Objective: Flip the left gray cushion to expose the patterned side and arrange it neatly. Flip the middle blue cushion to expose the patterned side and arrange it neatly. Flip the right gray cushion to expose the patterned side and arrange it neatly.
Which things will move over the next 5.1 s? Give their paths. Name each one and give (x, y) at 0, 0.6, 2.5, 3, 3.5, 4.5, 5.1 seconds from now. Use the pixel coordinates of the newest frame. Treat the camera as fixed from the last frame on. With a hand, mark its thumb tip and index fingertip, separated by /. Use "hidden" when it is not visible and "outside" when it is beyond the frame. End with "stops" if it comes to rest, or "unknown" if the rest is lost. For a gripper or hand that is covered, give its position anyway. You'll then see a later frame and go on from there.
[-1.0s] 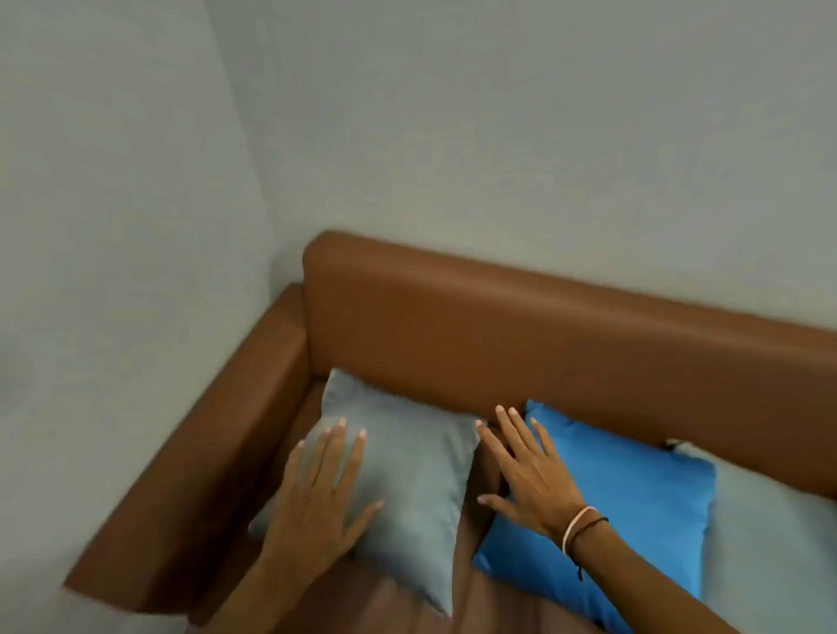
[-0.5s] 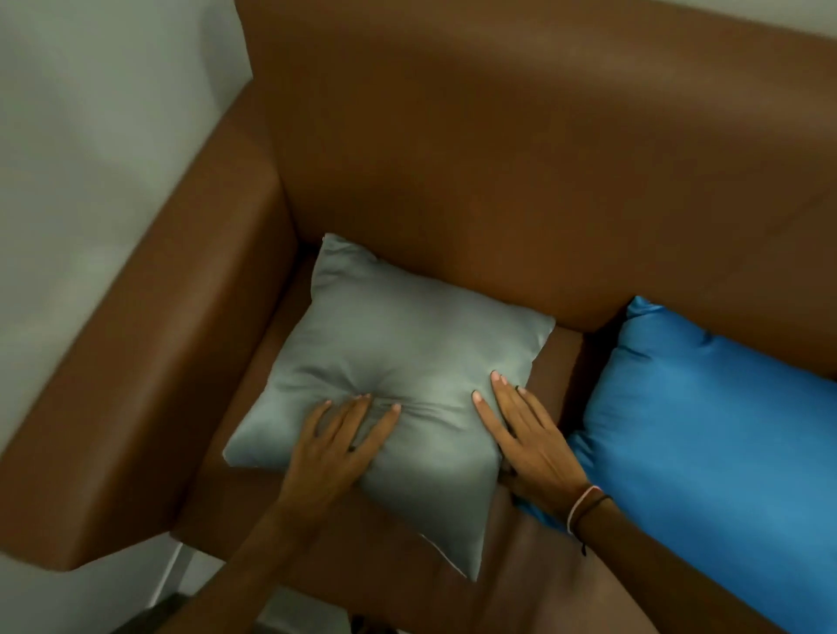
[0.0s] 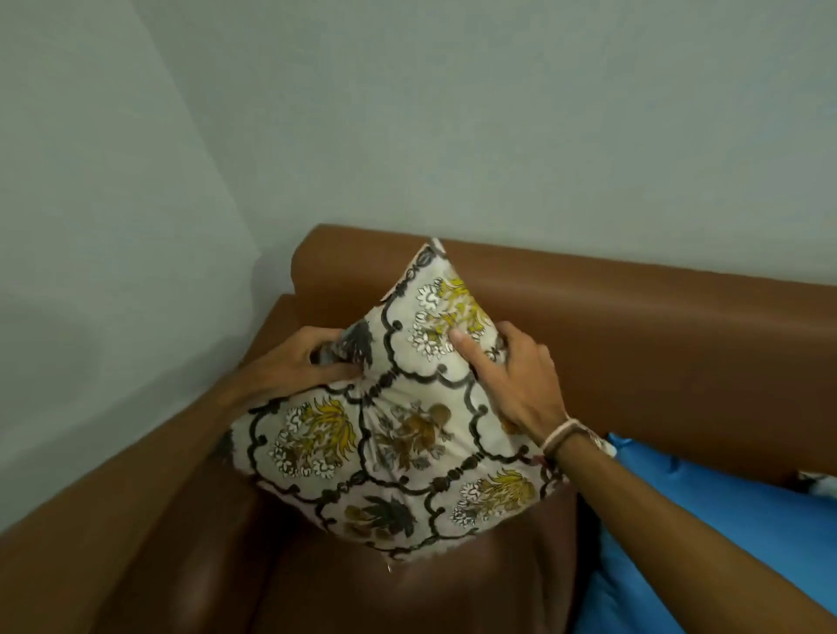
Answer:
cream floral cushion with gray back: (408, 425) (434, 441) (360, 384) stops
blue cushion with fan pattern: (726, 536) (726, 536) outside outside (690, 507) (620, 431) (620, 431)
cream floral cushion with gray back: (821, 486) (821, 486) (821, 486) (821, 486) (821, 486) (808, 626) outside
left hand: (364, 372)/(375, 351) (361, 454)/(364, 378) outside/(612, 615) unknown
right hand: (456, 331)/(476, 349) (457, 462)/(512, 376) outside outside/(767, 561) (836, 608)/(835, 490) outside unknown

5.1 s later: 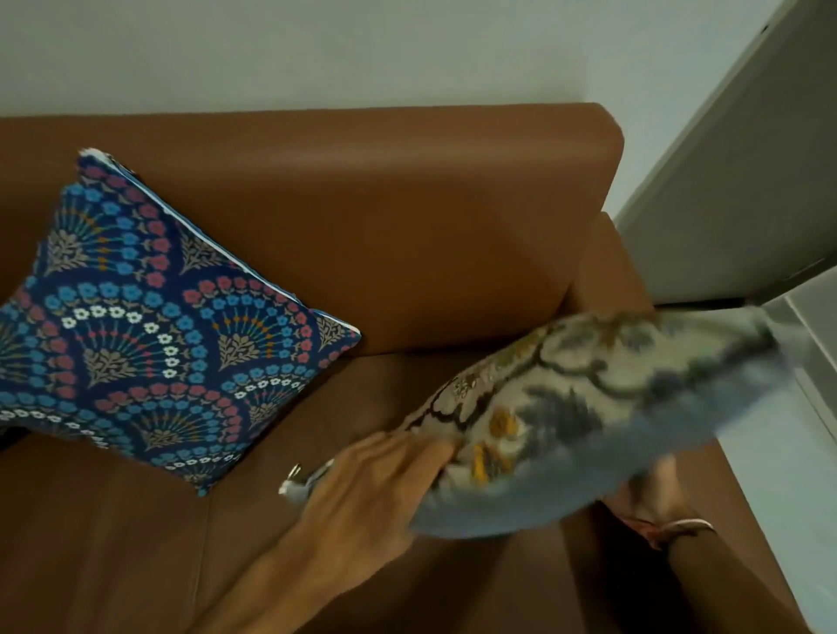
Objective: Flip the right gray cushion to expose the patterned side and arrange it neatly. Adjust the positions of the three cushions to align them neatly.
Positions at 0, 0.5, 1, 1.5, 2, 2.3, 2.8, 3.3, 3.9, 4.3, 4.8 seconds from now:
blue cushion with fan pattern: (146, 327) (146, 327) (146, 327) (146, 327) (139, 325) (118, 336) (158, 319) (171, 331) (133, 314) (136, 314) (128, 322)
cream floral cushion with gray back: (562, 418) (511, 410) (473, 405) (501, 294) (512, 290) (509, 288) (516, 292) (457, 320) stops

